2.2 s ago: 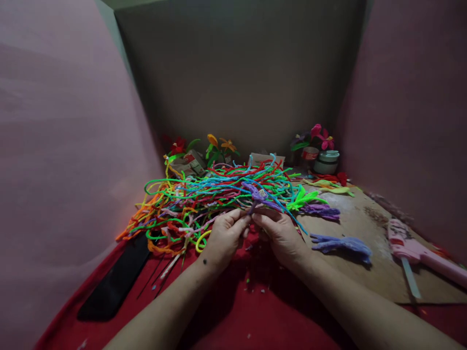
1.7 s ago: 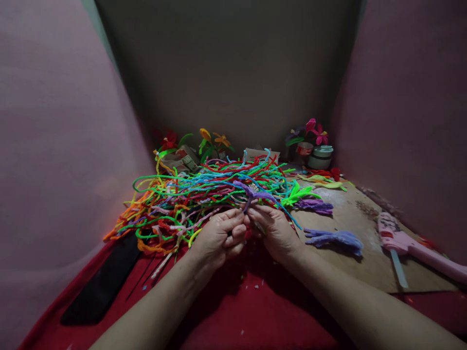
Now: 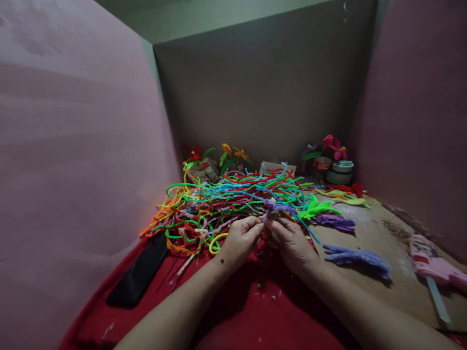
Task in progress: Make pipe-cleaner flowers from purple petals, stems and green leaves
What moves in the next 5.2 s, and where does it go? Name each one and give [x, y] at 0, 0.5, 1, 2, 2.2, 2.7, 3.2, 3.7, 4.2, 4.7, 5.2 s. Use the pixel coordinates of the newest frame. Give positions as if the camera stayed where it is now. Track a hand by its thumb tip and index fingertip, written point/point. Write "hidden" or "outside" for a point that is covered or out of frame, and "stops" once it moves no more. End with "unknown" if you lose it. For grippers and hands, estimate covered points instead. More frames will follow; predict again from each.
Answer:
purple pipe-cleaner flower: [272, 209] [271, 209] [274, 209] [271, 203] [274, 201] [272, 205] [279, 196] [283, 203] [272, 215] [276, 225] [279, 230]
left hand: [267, 225]/[262, 237] [270, 226]/[265, 237] [267, 225]/[265, 236] [261, 228]/[262, 232] [264, 223]/[265, 234] [265, 227]/[267, 238] [275, 217]/[274, 226] [248, 200]/[258, 207] [250, 220]/[258, 230] [301, 236]/[315, 270] [298, 239]/[308, 270]
right hand: [267, 221]/[263, 223] [269, 224]/[267, 228] [268, 224]/[266, 225] [267, 219]/[265, 222] [267, 221]/[264, 223] [266, 224]/[264, 225] [272, 211]/[265, 213] [281, 218]/[271, 221] [277, 225]/[272, 229] [289, 235]/[286, 242] [291, 239]/[282, 241]

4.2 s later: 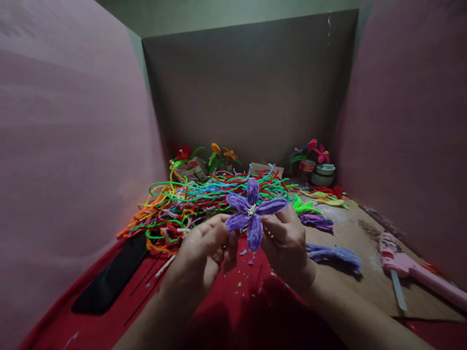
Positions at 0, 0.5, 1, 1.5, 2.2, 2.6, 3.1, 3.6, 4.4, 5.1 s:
purple pipe-cleaner flower: [252, 212] [255, 222] [257, 227] [258, 225] [260, 220] [263, 217] [260, 224] [251, 242] [275, 201] [268, 206]
left hand: [226, 216]/[237, 227] [277, 232]/[287, 264] [273, 235]/[281, 264] [284, 241]/[280, 260] [251, 235]/[254, 246] [258, 238]/[257, 245] [255, 243]/[256, 213] [246, 220]/[247, 227] [256, 225]/[252, 217] [258, 223]/[264, 231]
right hand: [256, 222]/[252, 227] [267, 232]/[265, 239] [268, 236]/[261, 238] [267, 239]/[263, 237] [266, 232]/[260, 234] [265, 233]/[259, 238] [265, 237]/[256, 241] [258, 250]/[253, 255] [268, 216]/[259, 216] [255, 220]/[250, 217]

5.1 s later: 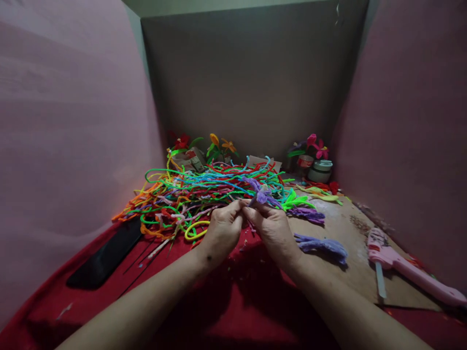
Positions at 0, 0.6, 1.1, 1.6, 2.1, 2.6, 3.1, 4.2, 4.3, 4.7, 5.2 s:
left hand: [249, 211]/[254, 219] [246, 210]/[247, 217] [243, 214]/[242, 228] [246, 208]/[246, 218] [248, 210]/[247, 222] [245, 214]/[249, 216] [248, 213]/[251, 221] [247, 215]/[250, 222] [248, 212]/[250, 222] [246, 211]/[247, 217] [248, 214]/[247, 227]

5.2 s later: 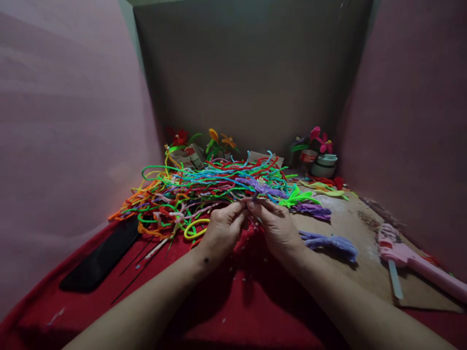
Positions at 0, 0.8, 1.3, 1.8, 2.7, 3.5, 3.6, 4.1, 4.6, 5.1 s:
left hand: [249, 211]/[248, 225] [249, 206]/[249, 215] [252, 211]/[253, 218] [248, 217]/[249, 215] [249, 207]/[248, 216] [246, 220]/[250, 223] [246, 216]/[249, 223] [247, 209]/[248, 220] [249, 218]/[250, 221] [249, 209]/[247, 219]

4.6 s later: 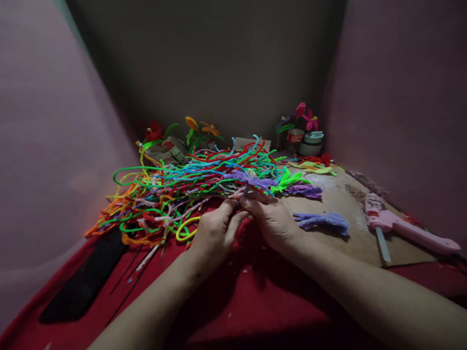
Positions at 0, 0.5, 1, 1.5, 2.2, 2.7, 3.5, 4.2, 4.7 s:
purple pipe-cleaner flower: [250, 182] [247, 177] [247, 176] [246, 176] [248, 180] [249, 179] [248, 185] [240, 195] [230, 209]
left hand: [242, 212]/[244, 214] [241, 202]/[241, 213] [236, 205]/[239, 216] [239, 205]/[242, 217] [240, 205]/[240, 214] [237, 203]/[241, 212] [235, 213]/[237, 223] [210, 189]/[208, 154] [222, 213]/[229, 193]
right hand: [243, 201]/[239, 196] [240, 202]/[230, 197] [240, 204]/[229, 198] [241, 201]/[233, 199] [241, 202]/[235, 198] [242, 202]/[234, 197] [239, 208]/[232, 203] [235, 218]/[222, 222] [231, 233]/[215, 228]

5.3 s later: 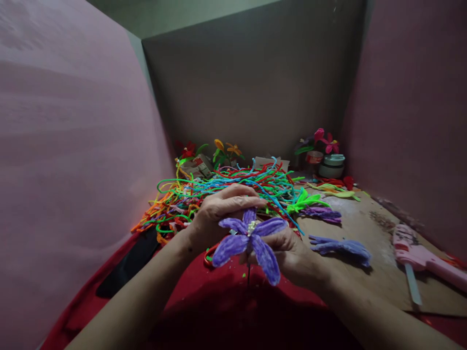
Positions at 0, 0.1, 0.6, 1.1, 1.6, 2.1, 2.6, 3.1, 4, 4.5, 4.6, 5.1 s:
purple pipe-cleaner flower: [250, 231] [251, 229] [252, 225] [253, 219] [257, 211] [272, 194] [273, 196] [264, 197] stops
left hand: [255, 216]/[268, 205] [260, 220]/[270, 207] [248, 211]/[252, 192] [226, 232]/[247, 250] [267, 243]/[269, 236] [251, 229]/[252, 226] [262, 222]/[264, 228] [258, 216]/[255, 228] [259, 226]/[261, 215] [258, 217]/[256, 223] [258, 217]/[255, 223] [258, 219]/[261, 225]
right hand: [248, 259]/[237, 264] [249, 257]/[240, 266] [252, 245]/[239, 251] [254, 233]/[247, 234] [257, 228]/[248, 228] [262, 217]/[255, 213] [263, 213]/[260, 209] [258, 217]/[251, 216] [260, 216]/[256, 211] [256, 218]/[250, 213] [258, 217]/[252, 212] [258, 219]/[257, 213]

